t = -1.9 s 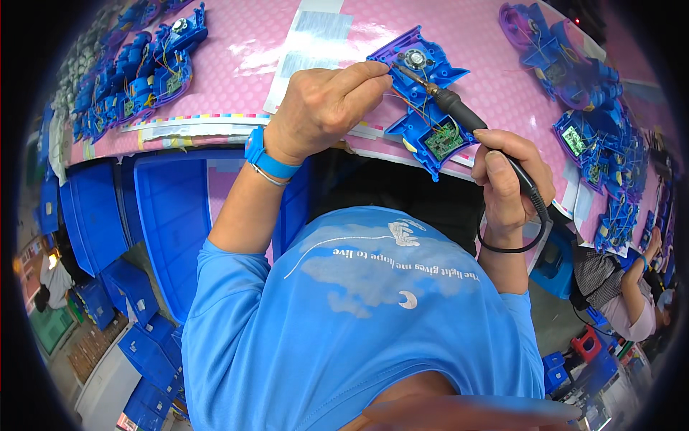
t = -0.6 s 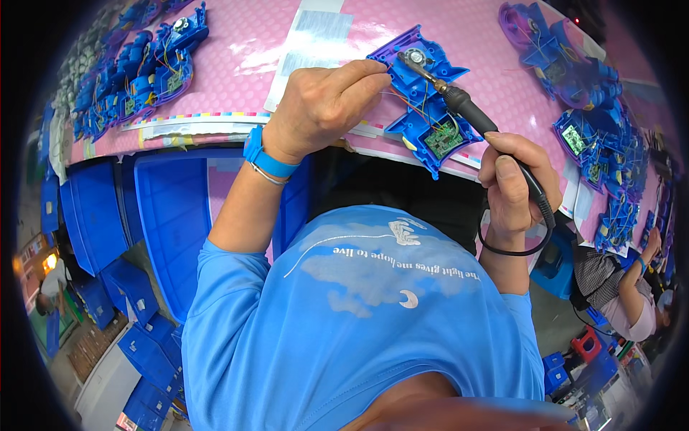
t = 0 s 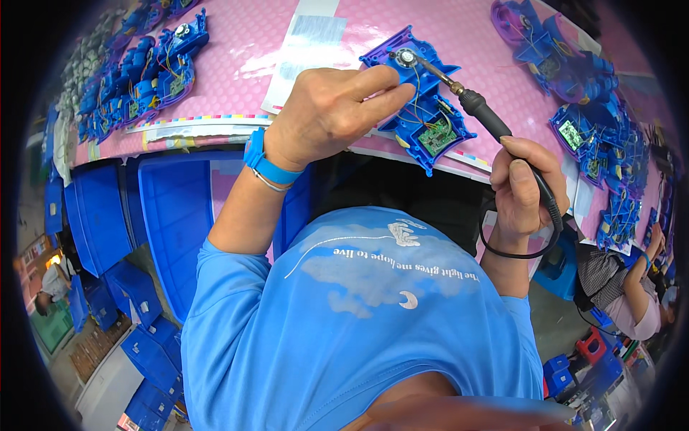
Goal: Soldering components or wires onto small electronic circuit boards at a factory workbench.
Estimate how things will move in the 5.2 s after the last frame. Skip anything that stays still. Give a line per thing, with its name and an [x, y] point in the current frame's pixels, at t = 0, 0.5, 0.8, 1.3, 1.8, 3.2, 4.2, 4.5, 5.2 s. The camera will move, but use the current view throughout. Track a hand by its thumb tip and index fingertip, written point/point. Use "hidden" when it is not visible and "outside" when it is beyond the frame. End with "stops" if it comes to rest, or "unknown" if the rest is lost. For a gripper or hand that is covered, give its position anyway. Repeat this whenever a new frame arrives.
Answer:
black soldering iron: [484, 114] [482, 118] [475, 118] [470, 114] [478, 115] [535, 124] [583, 126] [560, 64] [514, 55]
blue toy housing with circuit board: [417, 101] [417, 101] [417, 101] [417, 101] [417, 101] outside outside stops
blue toy housing with circuit board: [524, 36] [524, 36] [524, 36] [524, 36] [524, 36] [524, 36] [528, 38] [485, 43] [436, 73]
left hand: [385, 98]/[405, 90] [379, 104]/[390, 97] [385, 98]/[399, 85] [393, 99]/[401, 81] [394, 99]/[401, 82] outside [496, 33]/[511, 28] [459, 49]/[467, 42] [382, 88]/[397, 78]
right hand: [517, 165]/[508, 133] [513, 168]/[504, 137] [505, 163]/[493, 140] [500, 158]/[491, 128] [510, 167]/[500, 138] [554, 168]/[545, 142] [570, 154]/[578, 137] [512, 100]/[546, 72] [455, 133]/[500, 67]

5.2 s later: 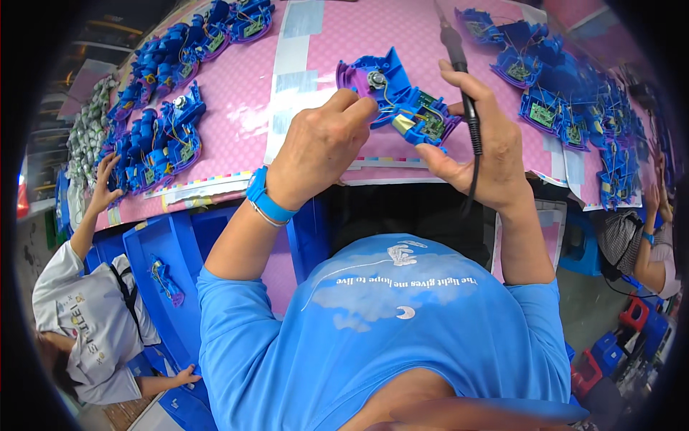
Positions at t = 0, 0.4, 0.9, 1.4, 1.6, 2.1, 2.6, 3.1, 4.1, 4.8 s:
black soldering iron: [458, 59] [475, 80] [454, 85] [457, 95] [459, 108] [435, 128] [425, 123] [433, 120] [414, 115] [415, 115]
blue toy housing with circuit board: [398, 99] [405, 114] [393, 112] [386, 118] stops
thin solder wire: hidden hidden [314, 192] [332, 193] hidden hidden hidden hidden hidden hidden
left hand: [361, 125]/[370, 112] [351, 112]/[377, 102] [325, 98]/[328, 87] [343, 106]/[345, 83] [344, 113]/[340, 86] [342, 111]/[334, 84] [346, 110]/[337, 83] [335, 115]/[328, 86] [343, 108]/[337, 83] [359, 162]/[362, 149]
right hand: [430, 146]/[448, 75] [436, 146]/[466, 80] [431, 164]/[446, 107] [416, 172]/[444, 125] [450, 167]/[458, 145] [463, 165]/[453, 149] [455, 156]/[444, 135] [466, 158]/[457, 135] [446, 141]/[435, 120] [450, 143]/[440, 118]

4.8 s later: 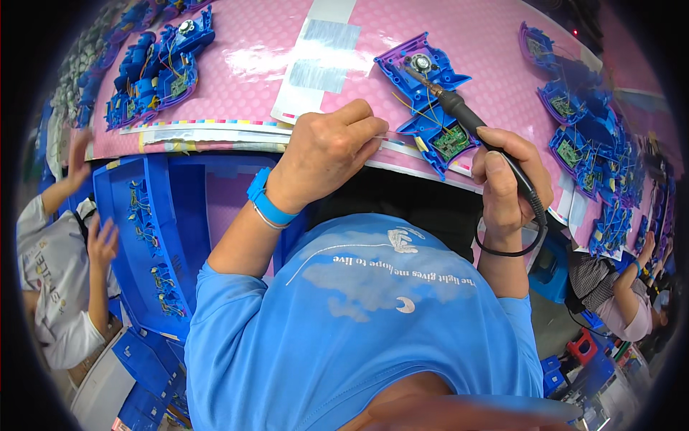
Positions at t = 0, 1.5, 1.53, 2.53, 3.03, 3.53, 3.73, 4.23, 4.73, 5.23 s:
black soldering iron: [463, 113] [464, 114] [464, 114] [486, 129] [486, 127] [481, 125] [478, 123] [476, 117] [486, 123] [522, 133]
left hand: [378, 140]/[387, 127] [380, 92]/[392, 80] [381, 91]/[392, 80] [392, 112]/[399, 100] [396, 107]/[408, 91] [396, 100]/[412, 85] [395, 99]/[409, 84] [399, 102]/[409, 84] [398, 103]/[410, 85] [402, 129]/[417, 114]
right hand: [491, 156]/[487, 126] [489, 156]/[484, 130] [489, 157]/[483, 131] [509, 177]/[504, 151] [515, 176]/[509, 144] [507, 171]/[500, 146] [504, 166]/[497, 139] [502, 163]/[495, 136] [514, 171]/[509, 138] [541, 177]/[540, 147]

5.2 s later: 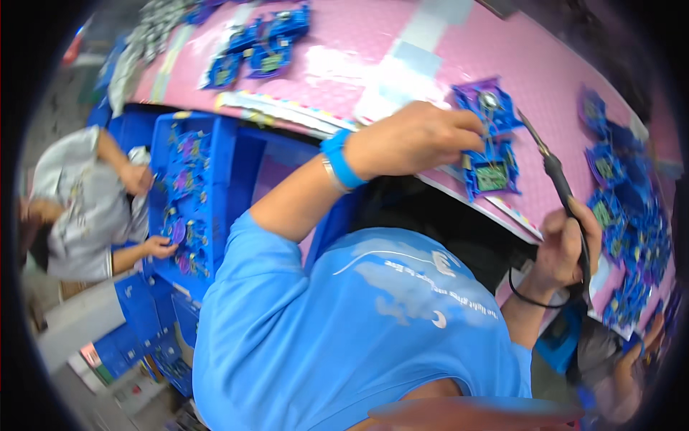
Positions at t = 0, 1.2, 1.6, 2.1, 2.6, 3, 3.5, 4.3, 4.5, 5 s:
black soldering iron: [559, 181] [662, 241] [641, 220] [604, 156] [552, 178] [589, 142] [504, 154] [500, 141] [508, 133] [530, 124]
blue toy housing with circuit board: [488, 138] [312, 37] stops
blue toy housing with circuit board: [594, 111] [594, 111] [584, 140] [508, 141] [480, 131] [481, 128] [448, 136] stops
blue toy housing with circuit board: [609, 164] [609, 164] [609, 164] [518, 185] [525, 157] [536, 125] [527, 123] stops
blue toy housing with circuit board: [611, 210] [611, 210] [615, 233] [559, 204] [582, 176] [575, 151] [560, 165] stops
thin solder wire: hidden [472, 110] [481, 96] hidden hidden hidden hidden hidden hidden hidden
left hand: [457, 157]/[472, 147] [569, 55]/[593, 70] [551, 83]/[581, 108] [439, 121]/[468, 110] [433, 136]/[475, 128] [446, 130]/[480, 128] [404, 146]/[413, 122] [408, 147]/[421, 131] [411, 176]/[432, 125] [427, 163]/[432, 149]
right hand: [569, 224]/[572, 197] [646, 235]/[656, 235] [621, 210]/[645, 207] [563, 168]/[599, 149] [492, 220]/[526, 210] [550, 176]/[568, 156] [456, 212]/[485, 191] [434, 212]/[479, 168] [447, 198]/[481, 169] [484, 171]/[506, 163]

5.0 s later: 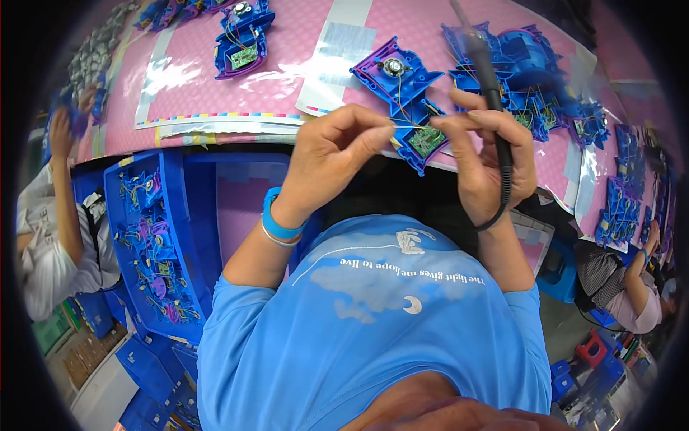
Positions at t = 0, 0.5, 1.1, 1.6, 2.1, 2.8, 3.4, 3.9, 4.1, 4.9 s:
black soldering iron: [486, 71] [463, 118] [447, 120] [461, 119] [434, 112] stops
thin solder wire: hidden hidden hidden hidden hidden [356, 99] [366, 105] [373, 110] stops
left hand: [388, 135]/[389, 120] [353, 97]/[350, 96] [357, 100]/[355, 97] [355, 96]/[352, 93] [348, 100]/[346, 97] [355, 95]/[354, 83] [355, 99]/[366, 88] [364, 101]/[365, 91] [363, 101]/[365, 90] [358, 98]/[363, 90]
right hand: [448, 129]/[470, 115] [482, 172]/[476, 146] [473, 166]/[463, 142] [483, 172]/[477, 143] [462, 154]/[453, 129] [458, 157]/[450, 133] [466, 160]/[460, 135] [466, 156]/[458, 129] stops

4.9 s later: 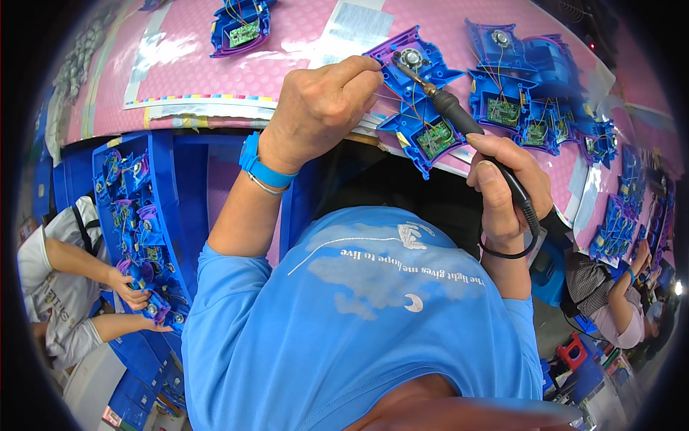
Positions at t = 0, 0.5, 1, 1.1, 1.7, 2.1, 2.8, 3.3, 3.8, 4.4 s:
black soldering iron: [456, 113] [468, 119] [471, 122] [471, 122] [471, 120] [479, 125] [542, 133] [566, 125] [551, 96] [513, 104]
blue toy housing with circuit board: [416, 101] [416, 101] [416, 101] [416, 101] [416, 101] [416, 101] [420, 105] [288, 25] [280, 19] [280, 19]
blue toy housing with circuit board: [501, 78] [501, 78] [501, 78] [501, 78] [501, 78] [501, 78] [501, 78] [501, 78] [496, 76] [433, 103]
thin solder wire: [383, 98] [381, 117] hidden hidden hidden hidden hidden [247, 145] [340, 159] hidden
left hand: [368, 86]/[375, 79] [377, 109]/[385, 100] [386, 112]/[404, 99] [389, 104]/[407, 89] [388, 97]/[404, 81] [389, 96]/[403, 82] [399, 148]/[414, 121] [244, 34]/[268, 14] [463, 57]/[485, 55] [377, 100]/[391, 76]
right hand: [481, 166]/[475, 132] [490, 175]/[486, 147] [492, 178]/[489, 149] unknown

